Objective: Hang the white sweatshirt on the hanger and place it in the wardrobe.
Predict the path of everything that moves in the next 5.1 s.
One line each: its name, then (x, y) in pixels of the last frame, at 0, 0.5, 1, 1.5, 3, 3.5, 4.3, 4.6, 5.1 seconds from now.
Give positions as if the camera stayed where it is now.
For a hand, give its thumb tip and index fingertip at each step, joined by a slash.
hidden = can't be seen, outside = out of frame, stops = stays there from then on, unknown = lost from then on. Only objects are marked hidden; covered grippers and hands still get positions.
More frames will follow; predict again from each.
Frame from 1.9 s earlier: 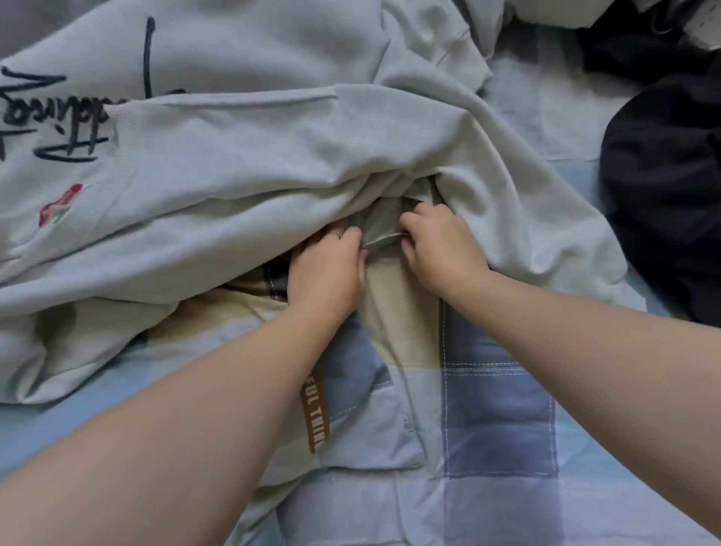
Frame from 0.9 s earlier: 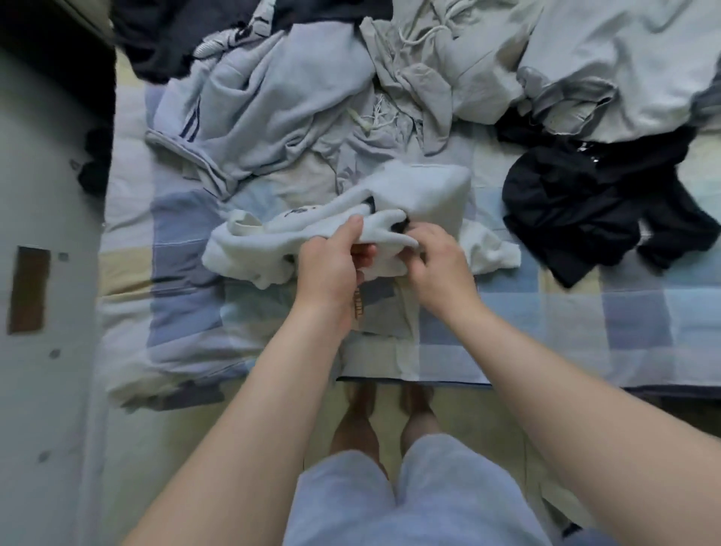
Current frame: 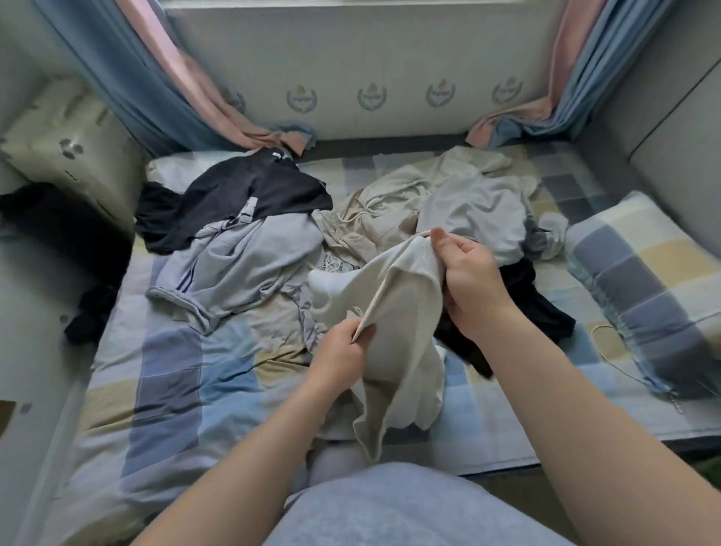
white sweatshirt: (394, 338) (364, 348) (377, 340) (397, 341) (422, 355) (398, 347) (426, 343) (408, 337) (370, 321)
left hand: (371, 326)/(366, 344) (344, 222)/(360, 249) (318, 195)/(329, 200) (396, 310)/(385, 305) (408, 327)/(393, 302) (365, 268)/(377, 279) (430, 340)/(411, 289) (401, 293)/(401, 287) (331, 261)/(346, 271)
right hand: (430, 230)/(412, 248) (405, 279)/(405, 267) (404, 325)/(411, 349) (424, 255)/(417, 264) (427, 231)/(421, 266) (402, 317)/(427, 272) (420, 254)/(415, 268) (421, 252)/(409, 256) (376, 365)/(395, 331)

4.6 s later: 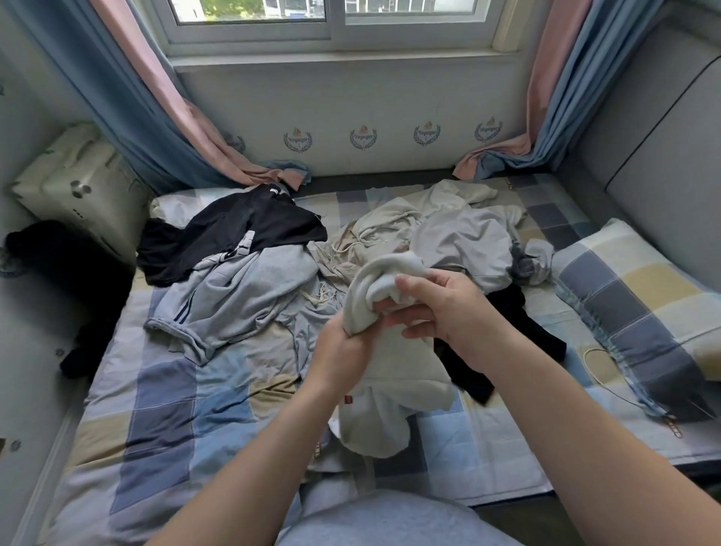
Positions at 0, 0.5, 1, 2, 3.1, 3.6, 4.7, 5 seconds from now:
white sweatshirt: (389, 360) (357, 346) (356, 349) (383, 387) (396, 441) outside hidden hidden
left hand: (381, 319)/(382, 313) (318, 290)/(333, 299) (309, 280)/(337, 290) (329, 333)/(339, 337) (380, 367)/(389, 375) outside unknown
right hand: (394, 281)/(385, 284) (359, 388)/(380, 355) (380, 357)/(382, 371) (425, 336)/(421, 338) (523, 537)/(510, 532) unknown

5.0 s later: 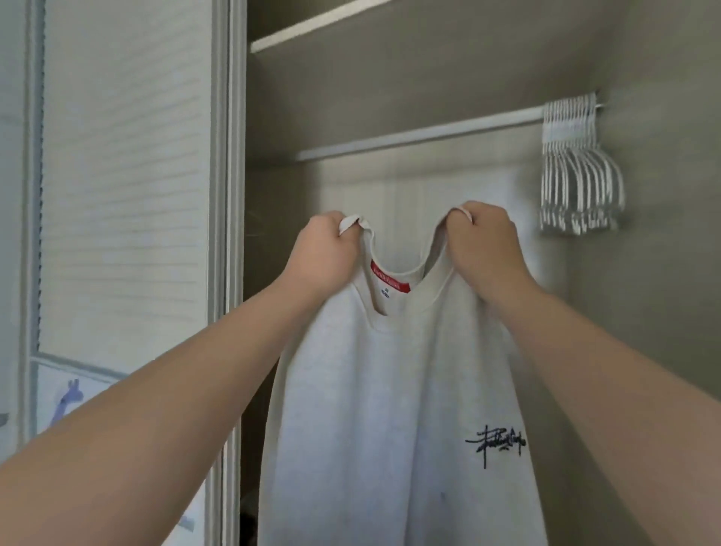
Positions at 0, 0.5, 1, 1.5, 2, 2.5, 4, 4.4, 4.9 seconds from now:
white sweatshirt: (400, 411) (407, 287) (406, 275) (408, 282) (397, 282) (372, 313) hidden hidden hidden
white wire hanger: hidden hidden hidden (539, 173) (518, 140) (529, 181) hidden hidden hidden
left hand: (351, 224)/(347, 244) (375, 144)/(372, 161) (414, 167)/(412, 182) (417, 166)/(412, 181) (403, 148)/(398, 163) (377, 159)/(371, 180) unknown
right hand: (460, 218)/(465, 235) (472, 171)/(472, 180) (534, 157)/(531, 138) (568, 148)/(561, 143) (544, 119)/(542, 121) (520, 130)/(514, 131) unknown

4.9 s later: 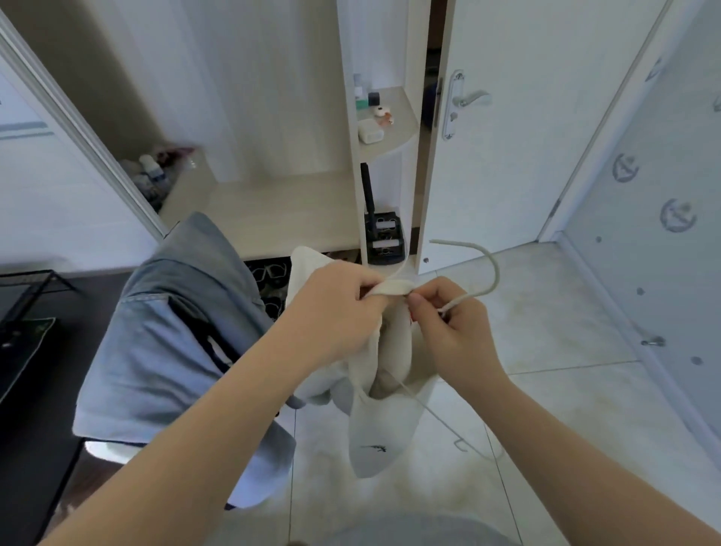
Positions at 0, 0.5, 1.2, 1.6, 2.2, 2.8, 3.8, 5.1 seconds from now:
white sweatshirt: (377, 388) (399, 389) (347, 431) (327, 409) (327, 406) (369, 417) (369, 411) (366, 433)
white wire hanger: (422, 326) (443, 322) (366, 283) (341, 276) (308, 318) (375, 314) (406, 309) (403, 336)
left hand: (395, 285)/(398, 300) (410, 309)/(398, 311) (327, 294)/(327, 318) (307, 299)/(313, 315) (269, 336)/(266, 359) (352, 340)/(342, 358) (309, 367)/(278, 304) (253, 356)/(271, 352)
right hand: (412, 294)/(408, 307) (468, 254)/(446, 303) (370, 355)/(380, 363) (370, 383)/(370, 388) (437, 335)/(437, 335) (379, 306)/(392, 320) (409, 288)/(421, 324) (413, 323)/(423, 357)

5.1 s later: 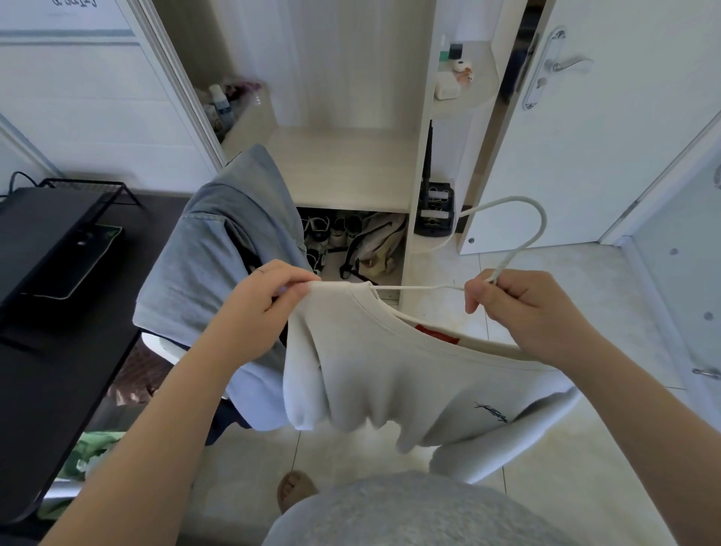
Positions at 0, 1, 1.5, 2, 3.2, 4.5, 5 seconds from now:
white sweatshirt: (400, 377) (418, 391) (373, 351) (386, 346) (393, 369) (316, 13) outside
white wire hanger: (456, 293) (432, 302) (368, 238) (360, 245) (404, 250) outside outside
left hand: (302, 284)/(320, 284) (368, 306)/(354, 318) (281, 250)/(278, 265) (286, 269)/(276, 294) (325, 243)/(324, 249) (325, 32)/(320, 28) outside
right hand: (470, 281)/(474, 316) (442, 291)/(452, 320) (497, 339)/(489, 333) (490, 297)/(513, 293) (485, 308)/(477, 317) outside outside

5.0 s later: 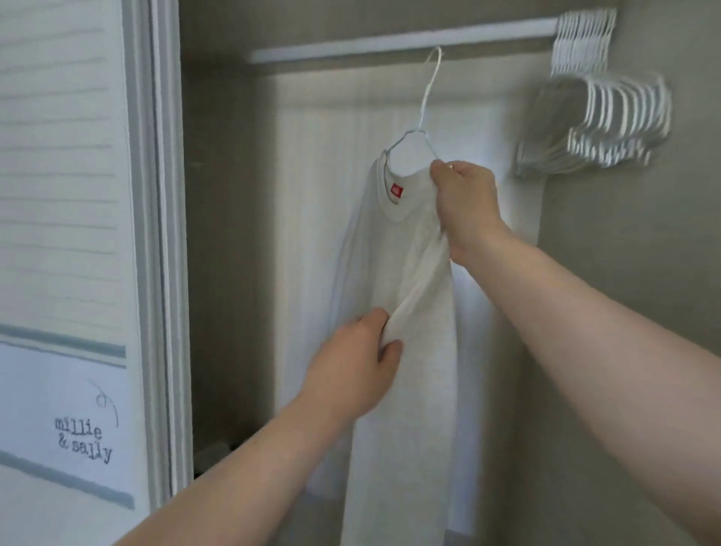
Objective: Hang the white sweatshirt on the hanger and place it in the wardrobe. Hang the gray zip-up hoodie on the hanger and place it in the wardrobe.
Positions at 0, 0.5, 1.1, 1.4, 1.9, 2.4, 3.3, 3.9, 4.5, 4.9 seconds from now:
white sweatshirt: (400, 332) (389, 227) (368, 255) (348, 262) (291, 263) (219, 259) (202, 258) (202, 258) hidden hidden
white wire hanger: (415, 144) (406, 80) (391, 113) (384, 112) (290, 111) (210, 123) (174, 123) (174, 123) hidden hidden
left hand: (400, 341)/(380, 345) (383, 203)/(370, 202) (354, 224)/(338, 221) (335, 217)/(319, 214) (265, 208)/(261, 206) (202, 211)/(205, 213) (182, 208)/(173, 193) (202, 267)/(181, 179) unknown
right hand: (434, 168)/(445, 185) (416, 85)/(416, 94) (380, 137)/(394, 131) (374, 134)/(384, 136) (292, 133)/(296, 142) (211, 148)/(213, 150) (201, 154)/(207, 131) (214, 213)/(222, 162) unknown

